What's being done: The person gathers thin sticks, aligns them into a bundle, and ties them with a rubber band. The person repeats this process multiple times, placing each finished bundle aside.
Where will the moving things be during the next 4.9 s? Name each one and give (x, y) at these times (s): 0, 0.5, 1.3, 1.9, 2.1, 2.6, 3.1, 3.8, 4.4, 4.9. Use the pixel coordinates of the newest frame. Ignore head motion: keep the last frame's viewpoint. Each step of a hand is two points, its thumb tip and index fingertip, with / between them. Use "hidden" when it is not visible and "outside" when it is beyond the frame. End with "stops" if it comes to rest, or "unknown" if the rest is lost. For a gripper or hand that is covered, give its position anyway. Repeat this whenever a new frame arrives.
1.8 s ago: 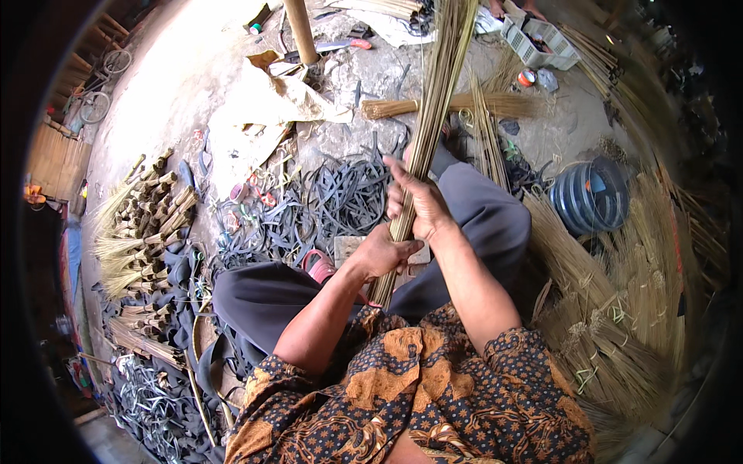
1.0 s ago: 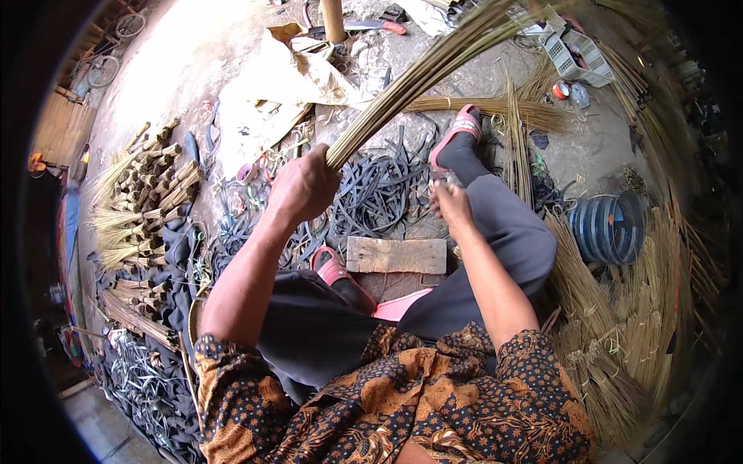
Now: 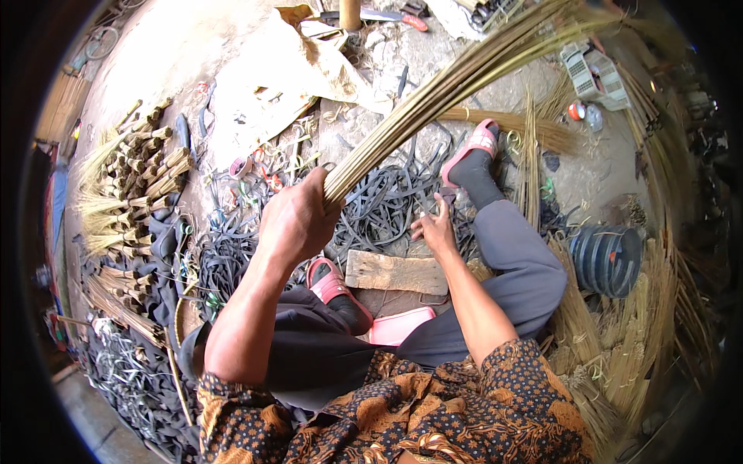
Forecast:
bundle of thin sticks: (412, 114) (469, 138) (461, 149) (461, 152) (461, 156) (457, 159) (513, 249) (467, 173) (494, 215) (500, 176)
dark rubber strip: (427, 215) (413, 315) (385, 231) (384, 231) (385, 234) (393, 236) (417, 291) (395, 225) (401, 277) (405, 246)
left hand: (339, 203)/(321, 192) (368, 208)/(352, 201) (376, 218)/(334, 156) (376, 219)/(335, 158) (376, 221)/(338, 159) (378, 237)/(364, 213) (417, 346)/(428, 321) (382, 228)/(373, 219) (396, 326)/(397, 318) (407, 266)/(399, 253)
right hand: (422, 215)/(422, 203) (418, 283)/(413, 283) (406, 267)/(400, 281) (404, 266)/(402, 280) (407, 269)/(405, 281) (413, 279)/(410, 282) (424, 265)/(415, 256) (411, 240)/(398, 242) (421, 290)/(406, 270) (416, 271)/(404, 250)

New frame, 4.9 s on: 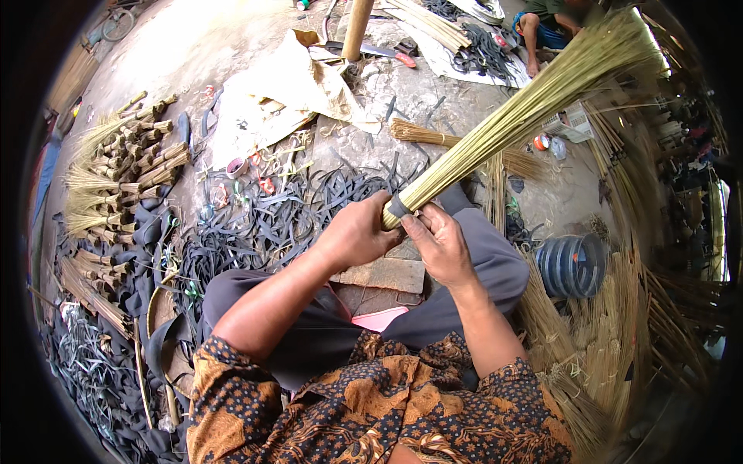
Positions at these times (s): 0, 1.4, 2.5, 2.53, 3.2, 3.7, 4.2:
bundle of thin sticks: (470, 153) (503, 173) (477, 163) (479, 160) (432, 111) (444, 121) (354, 94)
dark rubber strip: (398, 208) (422, 223) (404, 212) (405, 210) (388, 179) (397, 184) (392, 222)
left hand: (397, 228)/(391, 219) (422, 226)/(426, 246) (404, 229)/(389, 204) (408, 226)/(394, 205) (392, 184)/(389, 184) (394, 189)/(402, 194) (406, 145)/(400, 152)
right hand: (408, 222)/(398, 210) (438, 237)/(431, 240) (426, 223)/(433, 222) (427, 223)/(433, 221) (401, 199)/(412, 188) (421, 198)/(430, 182) (368, 268)/(379, 265)

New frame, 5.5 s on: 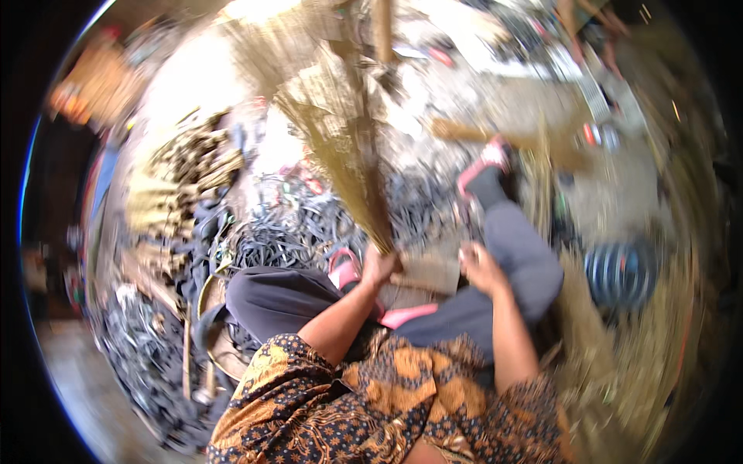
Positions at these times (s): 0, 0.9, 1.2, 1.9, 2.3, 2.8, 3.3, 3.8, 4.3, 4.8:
bundle of thin sticks: (354, 174) (116, 223) hidden hidden hidden hidden hidden hidden hidden hidden
bundle of thin brown sticks: hidden hidden hidden hidden (532, 459) (532, 459) outside outside (604, 432) (560, 233)
left hand: (400, 247)/(395, 248) (217, 173)/(225, 175) (336, 117)/(337, 120) (347, 127)/(349, 131) (373, 124)/(372, 129) (359, 125)/(360, 129) (363, 129)/(364, 135) (360, 130)/(361, 136) (461, 132)/(464, 133) (620, 186)/(618, 160)
right hand: (462, 253)/(463, 248) (485, 245)/(482, 240) (562, 278)/(564, 268) (584, 410)/(588, 409) outside (527, 461)/outside outside outside (612, 412)/(614, 406) (513, 296)/(536, 266)

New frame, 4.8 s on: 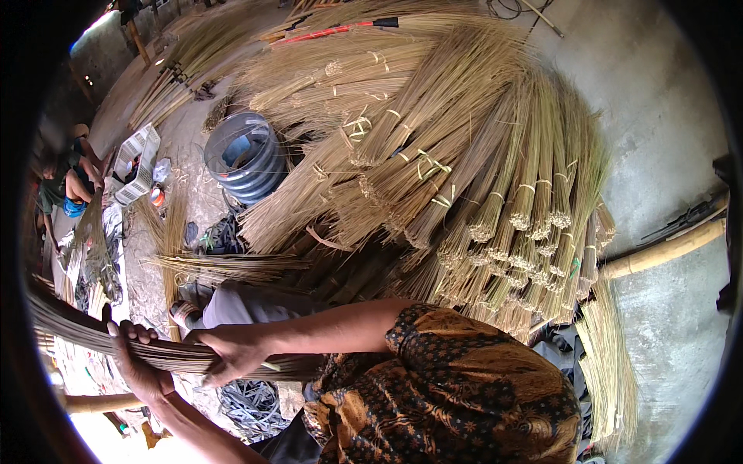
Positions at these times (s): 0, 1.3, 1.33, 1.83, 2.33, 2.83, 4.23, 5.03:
bundle of thin brown sticks: (163, 354) (169, 352) (164, 356) (166, 430) (231, 380) (240, 378) (229, 397) outside
bunch of loose thin sticks: hidden hidden hidden hidden hidden hidden (220, 358) (221, 260)
left hand: (112, 329)/(108, 303) outside outside (216, 434)/(223, 437) (266, 373)/(267, 371) (263, 382)/(266, 377) (257, 388)/(262, 393) outside
right hand: (211, 388)/(194, 361) (215, 143)/(209, 149) (231, 135)/(228, 141) (226, 392)/(217, 371) (253, 382)/(266, 378) (256, 375)/(265, 365) (229, 373)/(233, 368) (274, 254)/(269, 235)

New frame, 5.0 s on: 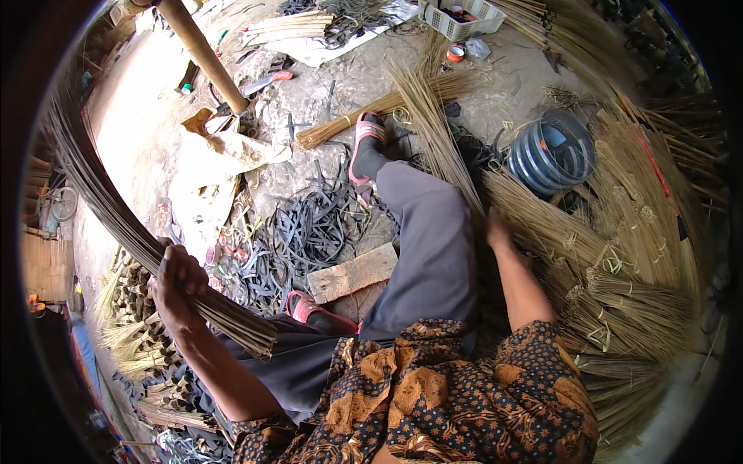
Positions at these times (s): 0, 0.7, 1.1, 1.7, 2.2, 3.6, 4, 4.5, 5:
bundle of thin brown sticks: (128, 232) (326, 172) (274, 195) (329, 175) (350, 173) (397, 151) (404, 120) (367, 128) (229, 167)
bunch of loose thin sticks: (447, 157) (428, 131) stops
left hand: (171, 247)/(176, 239) (347, 233)/(340, 220) (345, 249)/(332, 230) (372, 239)/(363, 219) (383, 238)/(375, 218) (395, 254)/(389, 246) (387, 252)/(377, 241) (347, 242)/(333, 225) (241, 222)/(232, 219)
right hand: (480, 216)/(493, 203) (279, 195)/(281, 189) (292, 253)/(287, 233) (325, 230)/(320, 221) (344, 239)/(342, 223) (347, 201)/(337, 183) (351, 186)/(347, 184) (331, 173)/(317, 178) (348, 225)/(355, 230)

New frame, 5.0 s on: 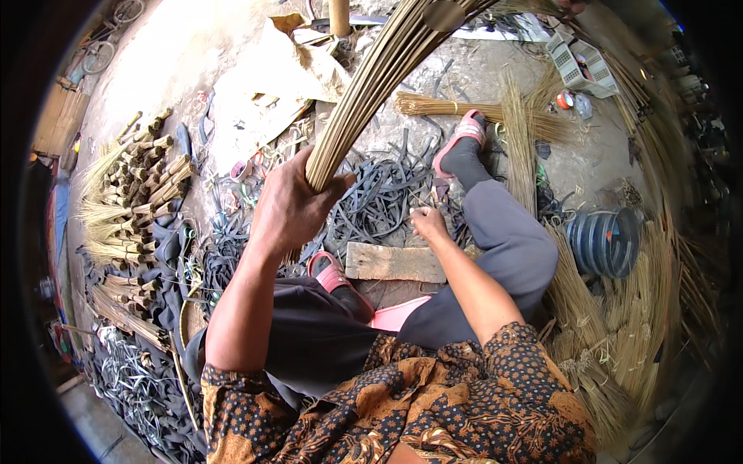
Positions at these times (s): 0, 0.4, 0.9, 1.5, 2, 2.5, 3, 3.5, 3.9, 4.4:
bundle of thin brown sticks: (362, 102) (337, 108) (368, 101) (435, 132) (430, 134) (435, 140) (505, 225) (458, 174) (435, 137) (511, 259)
dark rubber strip: hidden (412, 219) (393, 214) (394, 221) (360, 208) (376, 213) (399, 266) (384, 211) (381, 207) (409, 284)
left hand: (350, 178)/(330, 165) (328, 179)/(311, 170) (328, 174)/(309, 170) (354, 194)/(337, 192) (355, 201)/(329, 163) (361, 210)/(350, 195) (412, 318)/(410, 303) (381, 223)/(377, 218) (365, 197)/(360, 187) (412, 328)/(401, 316)
right hand: (409, 209)/(411, 217) (401, 215)/(403, 220) (398, 219)/(397, 212) (399, 243)/(380, 238) (380, 238)/(369, 238) (402, 246)/(394, 252) (404, 241)/(399, 231) (371, 206)/(376, 204) (390, 250)/(385, 252) (421, 255)/(421, 242)

